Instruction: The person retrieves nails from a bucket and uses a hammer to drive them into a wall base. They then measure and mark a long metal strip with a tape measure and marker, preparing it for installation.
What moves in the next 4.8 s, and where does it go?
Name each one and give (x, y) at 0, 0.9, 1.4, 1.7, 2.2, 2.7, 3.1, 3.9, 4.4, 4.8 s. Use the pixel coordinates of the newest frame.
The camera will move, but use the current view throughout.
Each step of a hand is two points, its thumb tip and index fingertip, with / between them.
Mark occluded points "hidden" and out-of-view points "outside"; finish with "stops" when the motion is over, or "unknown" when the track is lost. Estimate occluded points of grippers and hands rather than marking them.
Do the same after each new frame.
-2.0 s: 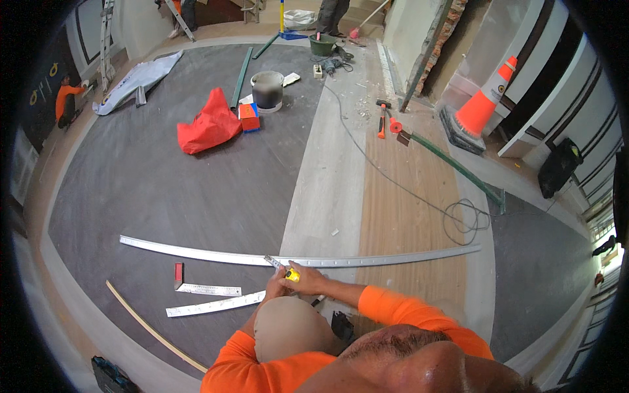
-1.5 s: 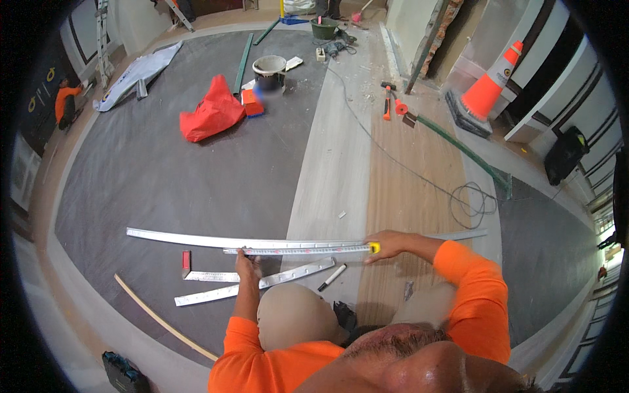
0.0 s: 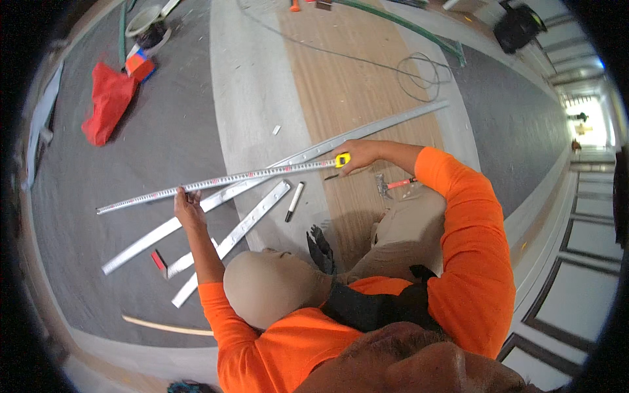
yellow tape measure: (342, 160) (279, 160) (277, 187) (283, 202) (265, 207) (254, 200) (267, 198) (259, 200) (288, 196) (286, 199)
white marker pen: (295, 200) (295, 200) (295, 200) (295, 200) (295, 200) (295, 200) (305, 202) (313, 160) (358, 153) (344, 147)
black marker cap: (289, 216) (289, 216) (289, 216) (289, 216) (289, 216) (289, 216) (298, 220) (288, 187) (336, 185) (320, 184)
left hand: (179, 188)/(183, 186) (281, 129)/(284, 142) (319, 159)/(305, 168) (309, 178)/(308, 176) (293, 179)/(280, 187) (267, 187)/(258, 192) (281, 184)/(282, 192) (275, 175)/(278, 186) (323, 168)/(316, 175) (314, 166)/(303, 178)
right hand: (344, 176)/(332, 162) (319, 86)/(305, 103) (399, 114)/(398, 117) (415, 111)/(416, 112) (410, 107)/(406, 114) (306, 202)/(317, 201) (307, 204)/(315, 211) (308, 156)/(306, 159) (348, 137)/(343, 147) (331, 135)/(327, 144)

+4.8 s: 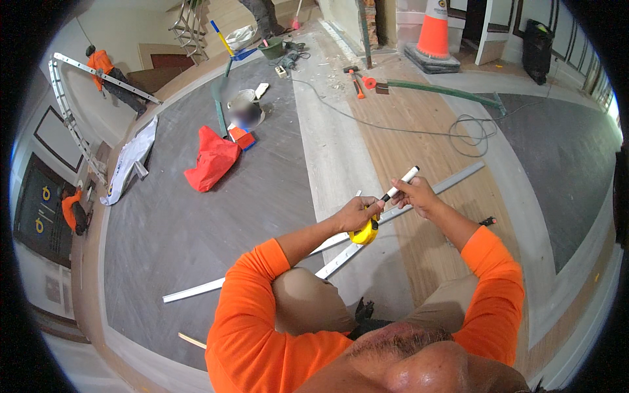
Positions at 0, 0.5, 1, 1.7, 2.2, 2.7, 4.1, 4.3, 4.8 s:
yellow tape measure: (364, 232) (360, 225) (336, 243) (328, 284) (346, 232) (366, 239) (354, 234) (351, 239) (350, 239)
white marker pen: (402, 182) (404, 181) (427, 169) (398, 223) (375, 204) (386, 211) (417, 189) (438, 181) (444, 182)
black marker cap: (384, 198) (382, 195) (363, 218) (352, 276) (339, 299) stops
left hand: (384, 204)/(378, 217) (375, 193)/(377, 208) (357, 223)/(354, 234) (350, 277)/(345, 274) (365, 198)/(369, 217) (388, 215)/(375, 198) (369, 222)/(368, 228) (366, 228)/(367, 233) (367, 223)/(365, 233)
right hand: (395, 180)/(394, 189) (400, 183)/(394, 184) (428, 167)/(423, 172) (389, 225)/(389, 225) (364, 208)/(368, 213) (377, 222)/(376, 221) (405, 183)/(408, 188) (428, 174)/(429, 180) (435, 176)/(437, 181)

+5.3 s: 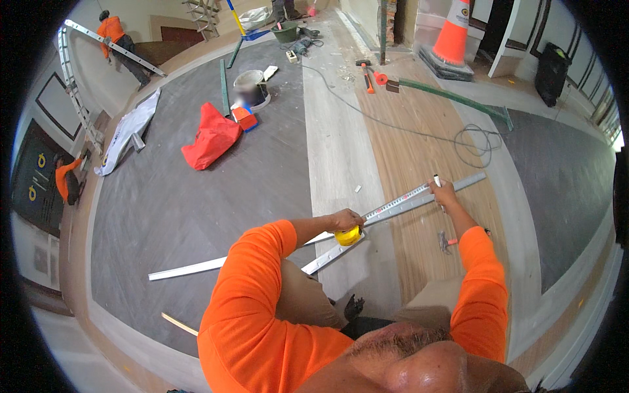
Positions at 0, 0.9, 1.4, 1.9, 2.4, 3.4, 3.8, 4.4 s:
yellow tape measure: (347, 236) (348, 235) (348, 235) (349, 235) (348, 235) (347, 234) (339, 222) (305, 221)
white marker pen: (438, 187) (435, 184) (433, 186) (435, 184) (436, 184) (437, 183) (432, 184) (416, 188)
left hand: (365, 220)/(361, 230) (367, 220)/(362, 230) (366, 220)/(362, 230) (367, 220)/(363, 229) (367, 219)/(362, 229) (365, 219)/(361, 228) (348, 203)/(344, 213) (307, 201)/(308, 212)
right hand: (429, 182)/(431, 188) (427, 183)/(428, 187) (426, 184)/(429, 190) (427, 183)/(430, 185) (428, 180)/(430, 186) (429, 179)/(432, 186) (426, 184)/(430, 189) (405, 187)/(415, 195)

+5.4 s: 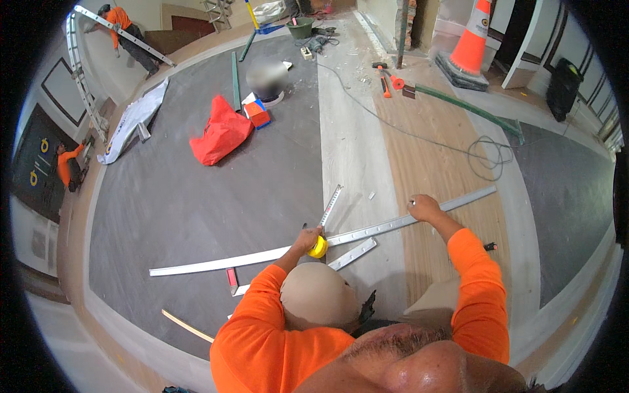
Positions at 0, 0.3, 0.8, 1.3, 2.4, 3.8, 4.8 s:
yellow tape measure: (317, 247) (312, 248) (311, 247) (318, 233) (280, 239) (296, 236) (261, 242)
white marker pen: (413, 203) (418, 207) (430, 214) (379, 192) (393, 186) (365, 189) (370, 195)
left hand: (321, 226)/(322, 236) (315, 226)/(317, 236) (312, 226)/(315, 237) (327, 211)/(326, 223) (298, 217)/(291, 219) (307, 208)/(297, 214) (274, 218)/(266, 220)
right hand: (410, 206)/(413, 205) (415, 208)/(419, 207) (426, 215)/(432, 213) (373, 191)/(378, 196) (400, 158)/(397, 167) (373, 161)/(367, 164) (384, 171)/(381, 176)

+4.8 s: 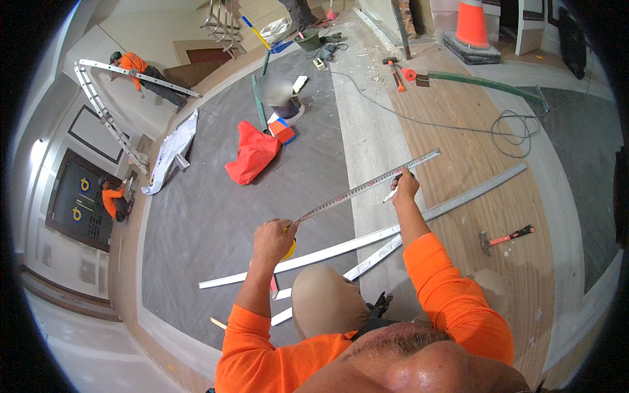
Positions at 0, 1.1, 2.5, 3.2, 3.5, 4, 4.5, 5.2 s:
yellow tape measure: (289, 248) (288, 261) (318, 270) (320, 274) (324, 272) (330, 270) (335, 266) (339, 268)
white marker pen: (392, 193) (413, 197) (439, 234) (435, 239) (437, 233) (437, 232) (435, 231) (432, 236)
left hand: (296, 224)/(290, 227) (305, 241)/(301, 248) (336, 256)/(330, 261) (334, 255)/(325, 262) (337, 252)/(330, 259) (340, 255)/(335, 261) (346, 258)/(342, 263) (347, 259)/(344, 260)
right hand: (403, 166)/(400, 173) (421, 170)/(418, 177) (452, 208)/(450, 217) (443, 210)/(441, 217) (448, 206)/(446, 215) (448, 206)/(443, 213) (446, 204)/(443, 210) (440, 208)/(437, 216)

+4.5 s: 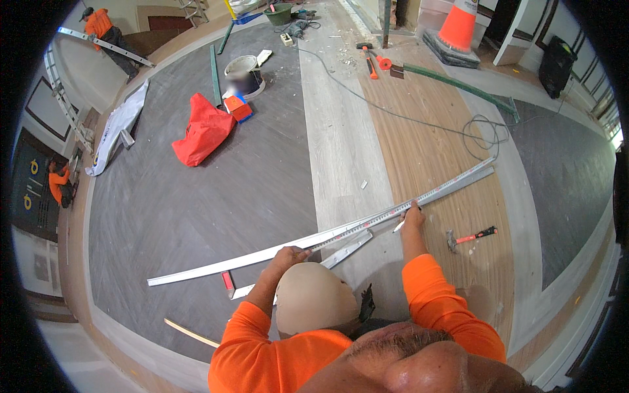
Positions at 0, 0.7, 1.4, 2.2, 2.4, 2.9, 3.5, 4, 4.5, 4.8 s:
white marker pen: (400, 225) (396, 230) (399, 236) (396, 238) (398, 239) (401, 237) (415, 211) (396, 224) (411, 216) (439, 212)
long silver metal strip: (320, 237) (320, 237) (320, 237) (320, 237) (320, 237) (320, 237) (320, 237) (320, 237) (323, 234) (333, 235)
left hand: (309, 252)/(304, 258) (311, 254)/(305, 255) (310, 251)/(303, 254) (305, 250)/(299, 255) (308, 249)/(302, 255) (313, 249)/(308, 254) (314, 248)/(308, 253) (315, 245)/(309, 249) (314, 240)/(307, 247) (311, 235)/(306, 230)
right hand: (414, 199)/(409, 205) (406, 203)/(402, 210) (411, 210)/(407, 215) (403, 211)/(398, 217) (406, 212)/(401, 219) (410, 213)/(406, 219) (406, 206)/(413, 203) (372, 224)/(368, 218) (387, 214)/(387, 212) (416, 205)/(417, 205)

